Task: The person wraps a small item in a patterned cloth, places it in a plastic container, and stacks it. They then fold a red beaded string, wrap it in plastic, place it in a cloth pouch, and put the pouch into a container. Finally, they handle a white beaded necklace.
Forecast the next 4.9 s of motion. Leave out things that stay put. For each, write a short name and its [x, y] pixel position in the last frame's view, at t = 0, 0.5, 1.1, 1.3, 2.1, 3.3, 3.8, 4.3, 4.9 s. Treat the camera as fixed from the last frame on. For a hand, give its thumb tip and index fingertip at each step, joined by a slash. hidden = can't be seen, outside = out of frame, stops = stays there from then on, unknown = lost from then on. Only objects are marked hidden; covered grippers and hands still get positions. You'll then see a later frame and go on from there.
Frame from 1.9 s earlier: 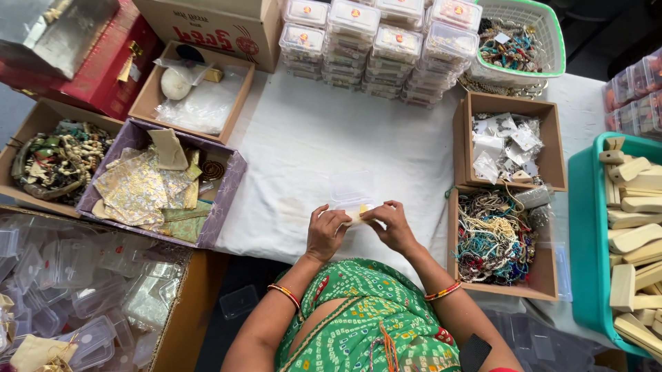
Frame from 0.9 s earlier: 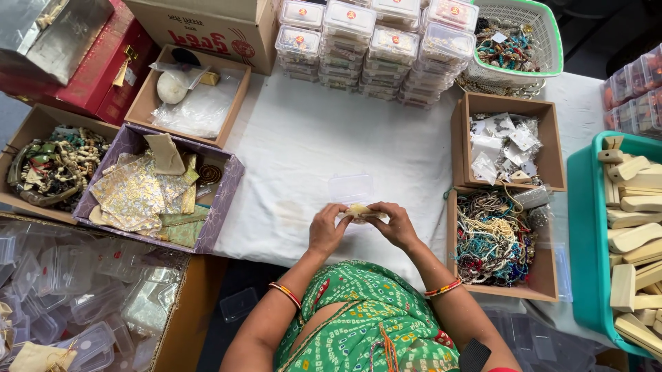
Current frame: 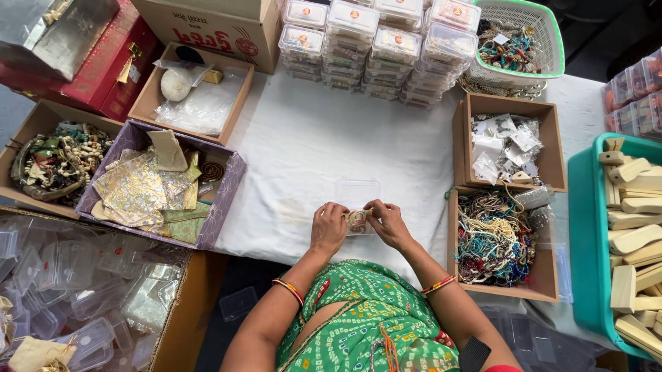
clear plastic container with hinged lid: [358, 206] [358, 206] [358, 216] [358, 218] [359, 217] [356, 199] [395, 35] [404, 27] [403, 24]
left hand: [344, 217]/[346, 209] [346, 215]/[348, 211] [343, 216]/[331, 187] [340, 218]/[339, 200] [344, 238]/[345, 212] [349, 239]/[342, 205] [343, 235]/[339, 215] stops
right hand: [368, 216]/[367, 210] [364, 213]/[368, 211] [367, 218]/[387, 189] [370, 234]/[377, 217] [364, 239]/[362, 221] [367, 213]/[363, 197] [401, 53]/[403, 29] [377, 44]/[383, 24] [381, 41]/[389, 31]

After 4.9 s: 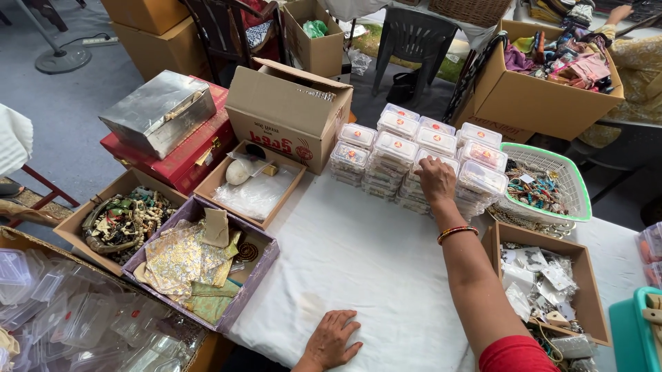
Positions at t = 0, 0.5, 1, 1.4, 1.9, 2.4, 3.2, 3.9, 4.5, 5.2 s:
white beaded necklace: hidden hidden hidden hidden hidden hidden [641, 363] [365, 278] [372, 293] [373, 288]
left hand: [360, 346]/[356, 327] [359, 346]/[355, 327] [359, 350]/[356, 331] [367, 367]/[369, 339] [338, 296]/[330, 278] [329, 293]/[320, 276] [338, 292]/[327, 274] [325, 292]/[318, 275] [340, 290]/[333, 284] [342, 300]/[347, 285]
right hand: [415, 172]/[422, 165] [412, 174]/[422, 164] [415, 179]/[425, 169] [379, 346]/[380, 321] outside/[551, 362] outside outside/[661, 364] [408, 303]/[413, 294] [412, 307]/[414, 305] [355, 312]/[363, 287]

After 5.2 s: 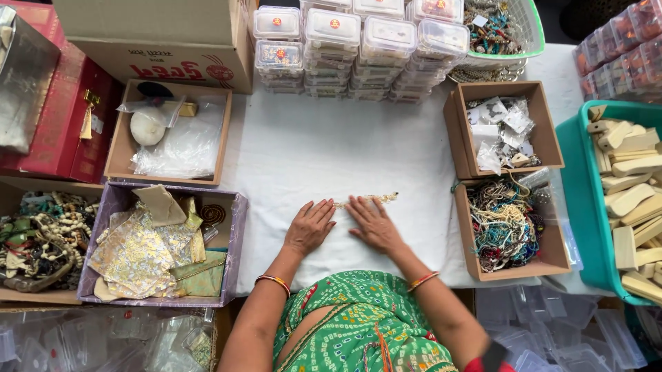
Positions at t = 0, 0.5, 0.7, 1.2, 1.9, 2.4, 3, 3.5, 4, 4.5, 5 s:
white beaded necklace: [360, 200] [361, 203] [362, 204] [360, 201] [362, 199] [362, 199] [362, 199] [367, 201] [378, 200] [375, 201] [380, 204]
left hand: [334, 224]/[333, 207] [321, 216]/[328, 207] [320, 216]/[328, 206] [321, 210]/[326, 205] [402, 232]/[405, 220] [370, 268]/[383, 266] [295, 325]/[290, 324] [332, 209]/[325, 205] [350, 201]/[357, 197] [342, 203]/[345, 198] [349, 212]/[347, 210]
right hand: [349, 227]/[348, 201] [400, 198]/[394, 191] [401, 197]/[396, 190] [403, 198]/[395, 192] [353, 221]/[339, 203] [384, 213]/[384, 197] [420, 326]/[411, 322] [411, 197]/[407, 195] [405, 197]/[399, 185] [410, 199]/[404, 193] [360, 212]/[359, 202]

